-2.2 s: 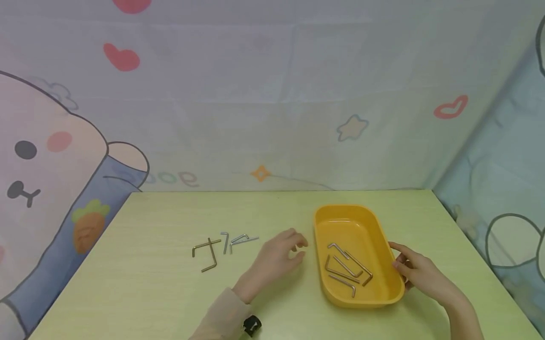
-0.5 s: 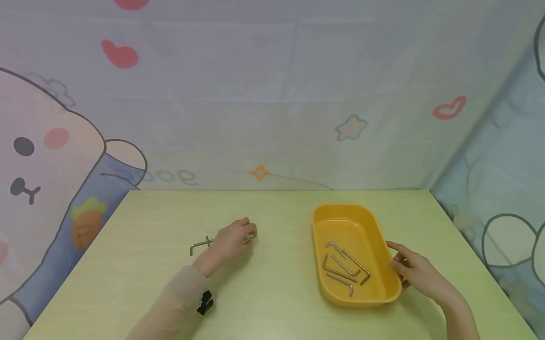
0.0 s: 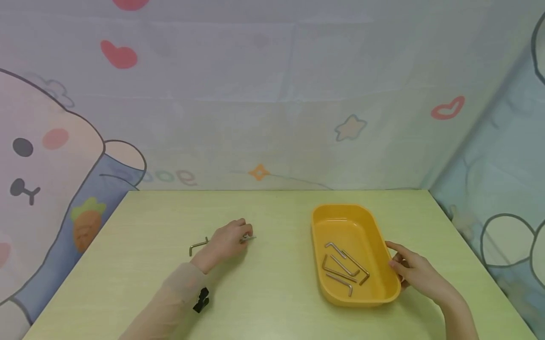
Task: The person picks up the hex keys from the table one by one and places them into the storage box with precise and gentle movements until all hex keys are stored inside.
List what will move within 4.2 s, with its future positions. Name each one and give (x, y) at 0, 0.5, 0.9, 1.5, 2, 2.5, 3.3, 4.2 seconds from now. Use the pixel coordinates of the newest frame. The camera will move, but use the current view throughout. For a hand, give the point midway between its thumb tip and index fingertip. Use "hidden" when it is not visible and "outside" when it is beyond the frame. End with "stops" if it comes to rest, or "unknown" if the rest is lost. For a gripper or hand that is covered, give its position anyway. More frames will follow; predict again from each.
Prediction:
left hand: (248, 236) (248, 235) (249, 235) (249, 234) (250, 235) (257, 232) (267, 231) (288, 223)

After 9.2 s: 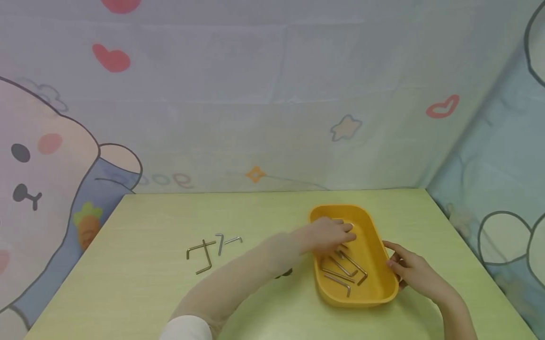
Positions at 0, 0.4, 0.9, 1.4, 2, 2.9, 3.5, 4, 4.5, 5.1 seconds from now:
left hand: (341, 239) (338, 234) (323, 227) (306, 222) (287, 225) (261, 228) (251, 231) (246, 233) stops

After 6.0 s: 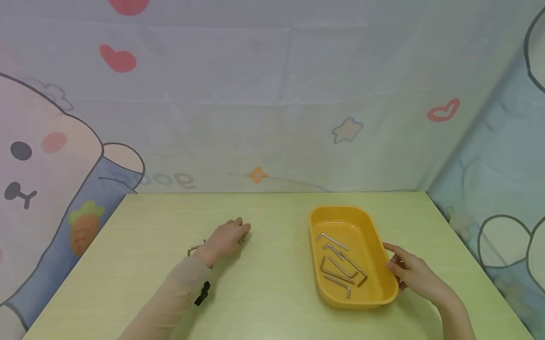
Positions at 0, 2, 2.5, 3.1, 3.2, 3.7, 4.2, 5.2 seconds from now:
medium silver hex key: (242, 239) (275, 235) (290, 235) hidden hidden hidden hidden hidden
left hand: (242, 233) (270, 227) (284, 228) (307, 232) (311, 233) (327, 238) (341, 247) (350, 262)

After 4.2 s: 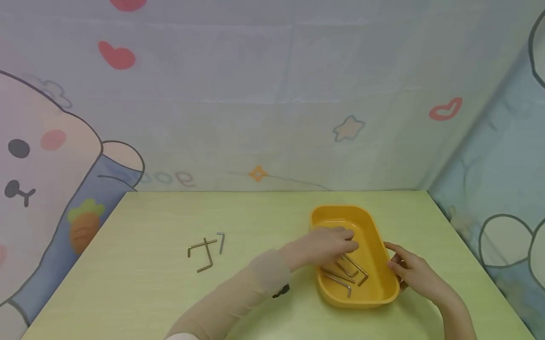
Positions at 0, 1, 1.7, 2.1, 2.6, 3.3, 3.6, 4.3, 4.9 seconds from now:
left hand: (341, 246) (350, 261) (352, 261) (346, 256) (333, 248) (319, 241) (310, 236) (278, 224) unknown

